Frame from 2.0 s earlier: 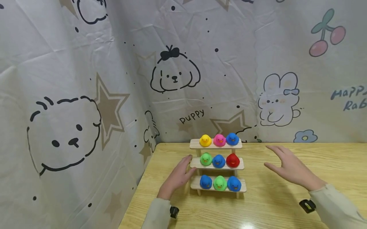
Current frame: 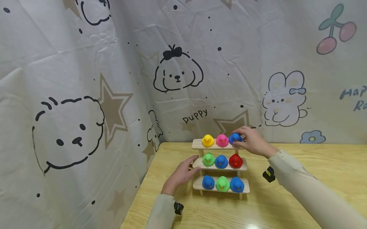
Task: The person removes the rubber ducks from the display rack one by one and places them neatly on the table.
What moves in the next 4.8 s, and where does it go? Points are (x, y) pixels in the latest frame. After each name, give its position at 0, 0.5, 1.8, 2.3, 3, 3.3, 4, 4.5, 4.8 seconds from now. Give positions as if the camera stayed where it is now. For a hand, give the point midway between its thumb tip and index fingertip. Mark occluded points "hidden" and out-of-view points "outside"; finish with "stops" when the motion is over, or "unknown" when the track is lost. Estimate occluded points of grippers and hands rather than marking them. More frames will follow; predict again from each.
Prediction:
blue rubber duck: (235, 139) (241, 138) (270, 145) (275, 153) (277, 164) (278, 166) stops
right hand: (231, 139) (236, 137) (264, 145) (269, 154) (271, 164) (272, 165) stops

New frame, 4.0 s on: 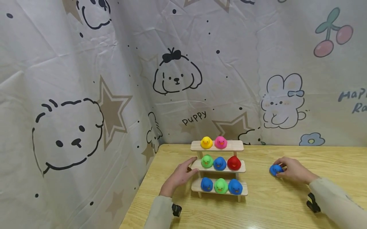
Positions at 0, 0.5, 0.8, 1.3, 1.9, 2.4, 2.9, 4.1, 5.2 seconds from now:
red rubber duck: (234, 163) (234, 163) (234, 163) (234, 163) (234, 163) (234, 163) (234, 163) (236, 163) (263, 157)
right hand: (271, 170) (271, 171) (270, 170) (265, 164) (250, 161) (240, 163) (233, 163) (233, 163) (258, 157)

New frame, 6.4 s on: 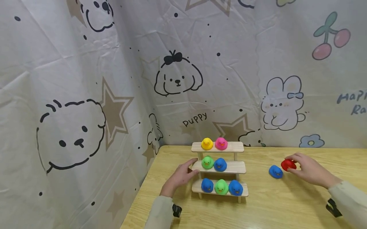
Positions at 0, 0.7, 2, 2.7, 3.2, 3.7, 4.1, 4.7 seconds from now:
red rubber duck: (288, 165) (294, 169) (291, 172) stops
right hand: (282, 164) (288, 169) (287, 172) (288, 172) (277, 169) (264, 172) (253, 177) (239, 183)

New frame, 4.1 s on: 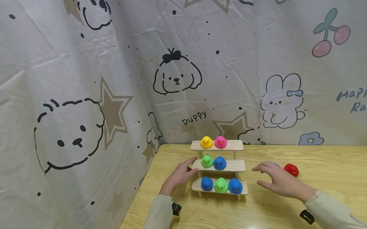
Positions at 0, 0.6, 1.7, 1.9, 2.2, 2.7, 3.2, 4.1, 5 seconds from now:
blue rubber duck: (235, 186) (235, 186) (235, 186) (235, 186) (236, 186) (240, 185) (249, 183) (280, 169) (303, 165)
right hand: (252, 176) (238, 181) (231, 186) (231, 186) (232, 186) (236, 184) (245, 183) (274, 169) (297, 164)

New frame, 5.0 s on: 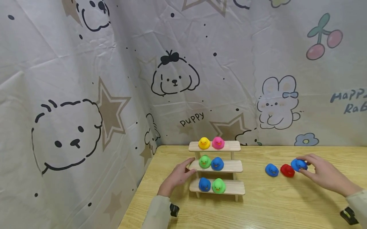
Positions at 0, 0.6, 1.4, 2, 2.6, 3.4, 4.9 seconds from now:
blue rubber duck: (299, 165) (307, 168) (311, 173) (306, 172) stops
right hand: (293, 164) (301, 167) (305, 171) (300, 170) (299, 171) (294, 166) (244, 149)

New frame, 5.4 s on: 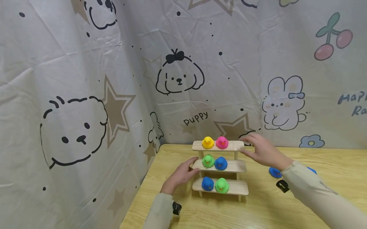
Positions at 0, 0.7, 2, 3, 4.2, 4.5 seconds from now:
pink rubber duck: (222, 142) (222, 142) (222, 143) (228, 146) (256, 151) (263, 156)
right hand: (238, 145) (224, 142) (218, 143) (225, 146) (253, 152) (259, 158)

